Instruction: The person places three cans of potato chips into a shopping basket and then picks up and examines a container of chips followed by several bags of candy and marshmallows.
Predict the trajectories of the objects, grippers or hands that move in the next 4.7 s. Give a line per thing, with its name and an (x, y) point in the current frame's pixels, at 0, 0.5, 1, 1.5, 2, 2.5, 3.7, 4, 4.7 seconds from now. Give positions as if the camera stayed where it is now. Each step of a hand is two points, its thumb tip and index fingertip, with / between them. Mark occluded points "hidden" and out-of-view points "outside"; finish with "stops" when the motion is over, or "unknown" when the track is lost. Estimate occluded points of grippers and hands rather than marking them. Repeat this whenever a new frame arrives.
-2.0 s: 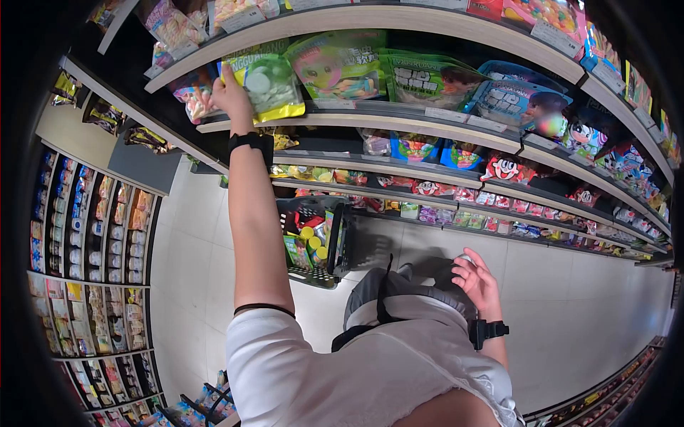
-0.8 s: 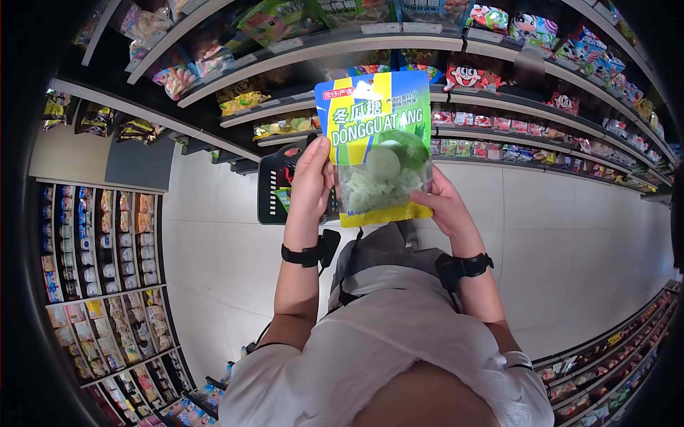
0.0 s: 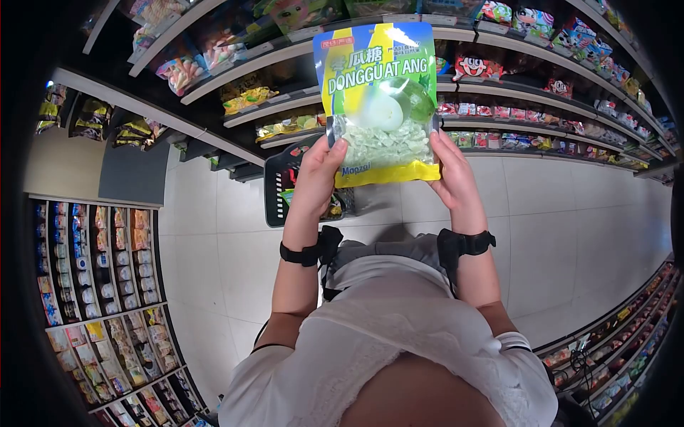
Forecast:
green, blue and yellow winter melon candy bag: (378, 105) (232, 126) (237, 98) (251, 70) (297, 58) (265, 73) (230, 25) (239, 16) (236, 18)
left hand: (342, 140)/(356, 134) (234, 154)/(247, 151) (234, 133)/(247, 128) (266, 118)/(263, 112) (276, 102)/(275, 86) (259, 94)/(267, 91) (227, 32)/(226, 25) (234, 10)/(230, 6) (242, 31)/(220, 27)
right hand: (436, 134)/(418, 124) (292, 154)/(287, 150) (288, 135)/(284, 126) (303, 103)/(296, 97) (304, 98)/(288, 109) (277, 114)/(275, 128) (327, 132)/(329, 125) (343, 142)/(343, 138) (325, 57)/(347, 25)

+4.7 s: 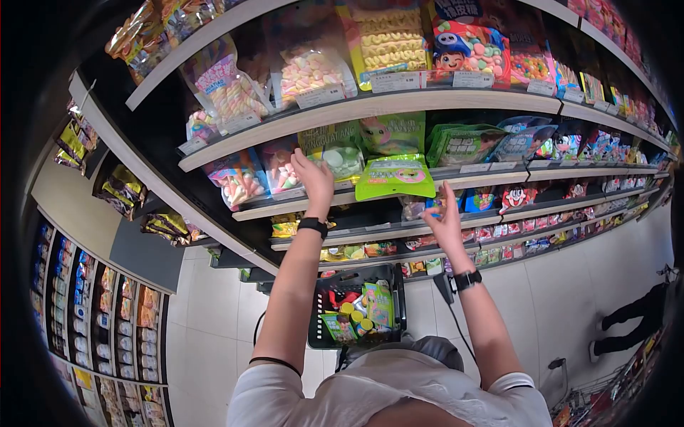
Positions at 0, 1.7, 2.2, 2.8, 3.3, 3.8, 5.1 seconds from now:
green, blue and yellow winter melon candy bag: (333, 153) (325, 179) stops
light green gummy worm bag: (394, 177) hidden hidden (392, 147) (389, 164) (382, 174) (382, 174)
pink Kuihua pastel marshmallow bag: (200, 125) (200, 125) (200, 125) (200, 125) (200, 125) (202, 118) (234, 221)

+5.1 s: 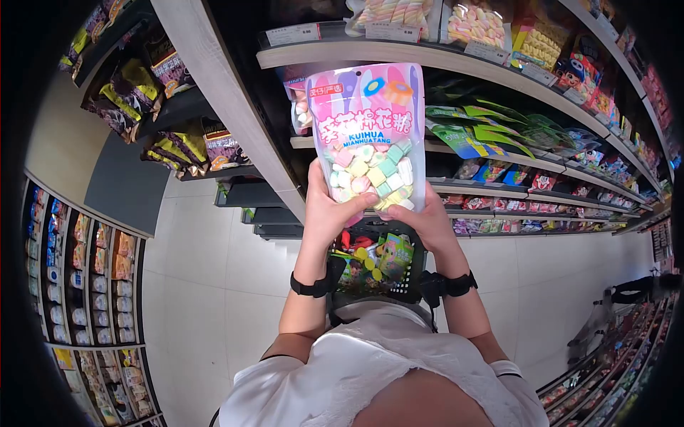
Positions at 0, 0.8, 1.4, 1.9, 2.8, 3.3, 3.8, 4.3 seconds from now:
pink Kuihua pastel marshmallow bag: (368, 144) (355, 178) (341, 165) (341, 164) (346, 176) (350, 178) (358, 188) (366, 248)
left hand: (374, 192)/(342, 156) (327, 227)/(320, 189) (291, 210)/(293, 176) (288, 195)/(295, 167) (291, 185)/(292, 179) (288, 185)/(293, 186) (301, 193)/(302, 191) (293, 178)/(290, 166)
right hand: (391, 207)/(395, 176) (365, 241)/(372, 214) (359, 213)/(353, 197) (360, 201)/(351, 189) (360, 223)/(359, 195) (365, 228)/(364, 202) (377, 230)/(375, 211) (393, 265)/(396, 261)

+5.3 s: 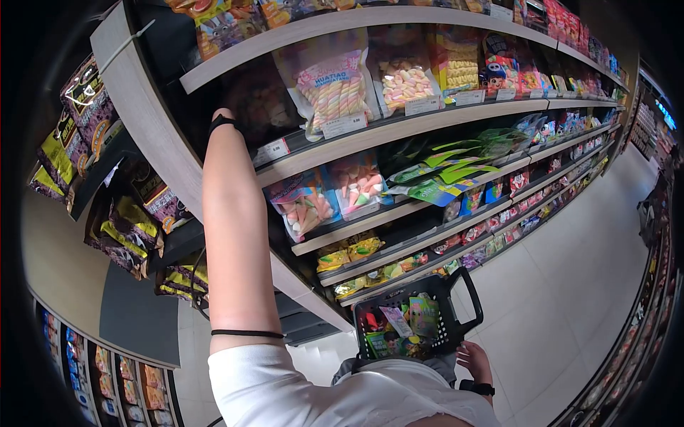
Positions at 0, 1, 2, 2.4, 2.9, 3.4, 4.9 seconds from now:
Huali twisted marshmallow bag: (405, 75) (405, 75) (405, 75) (414, 75) (407, 72) (406, 73) (407, 242)
left hand: (253, 83)/(253, 83) (248, 91)/(222, 103) (418, 90)/(381, 71) (417, 90)/(382, 76) (408, 87)/(380, 70) (393, 73)/(378, 79) (367, 263)/(381, 256)
right hand: (468, 345)/(464, 343) (452, 340)/(448, 338) (463, 341)/(458, 341) (459, 345)/(454, 343) (453, 343)/(448, 340) (449, 339)/(444, 336) (445, 286)/(442, 268)

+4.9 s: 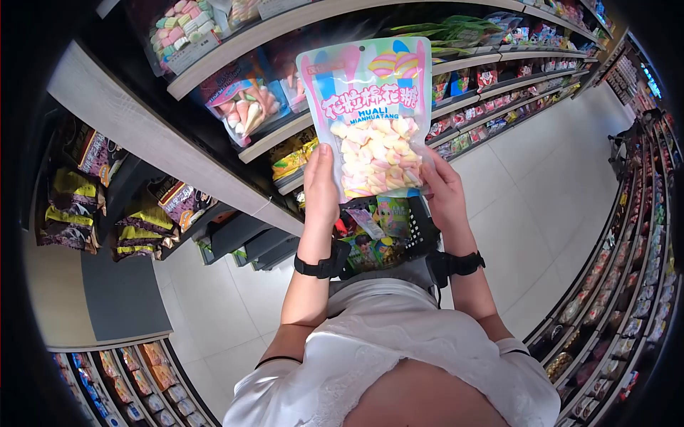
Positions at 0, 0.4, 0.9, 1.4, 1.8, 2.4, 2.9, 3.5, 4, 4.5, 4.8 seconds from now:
Huali twisted marshmallow bag: (370, 120) (369, 118) (374, 129) (368, 133) (368, 124) (420, 128) (370, 146) (383, 160) (376, 170) (374, 179) (373, 178)
left hand: (324, 144)/(341, 136) (314, 139)/(339, 130) (321, 140)/(346, 131) (317, 146)/(340, 137) (317, 145)/(341, 135) (339, 155)/(363, 140) (371, 188)/(368, 155) (376, 204)/(377, 167) (356, 169)/(359, 157) (353, 167)/(356, 156) (351, 164)/(355, 156)
right hand: (424, 166)/(417, 146) (424, 160)/(412, 141) (430, 163)/(414, 147) (431, 166)/(412, 152) (433, 165)/(416, 156) (411, 183)/(386, 184) (420, 181)/(396, 185) (405, 215)/(403, 193) (403, 218)/(401, 199) (401, 220)/(396, 202) (401, 217)/(394, 200)

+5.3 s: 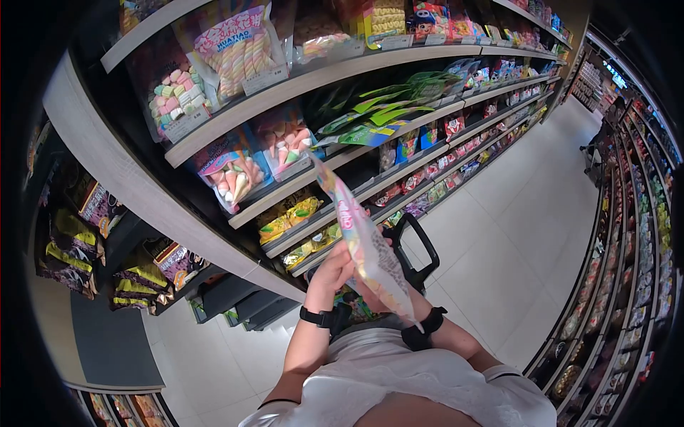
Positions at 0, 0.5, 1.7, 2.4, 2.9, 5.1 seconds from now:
Huali twisted marshmallow bag: (369, 243) (351, 226) (383, 204) (392, 208) (394, 206) (367, 281)
left hand: (342, 246)/(367, 232) (310, 228)/(338, 220) (369, 255)/(371, 245) (355, 233)/(372, 242) (357, 233)/(372, 240) (363, 278)/(356, 274)
right hand: (385, 266)/(360, 268) (387, 256)/(384, 242) (406, 240)/(409, 229) (416, 239)/(414, 233) (417, 238)/(416, 230) outside

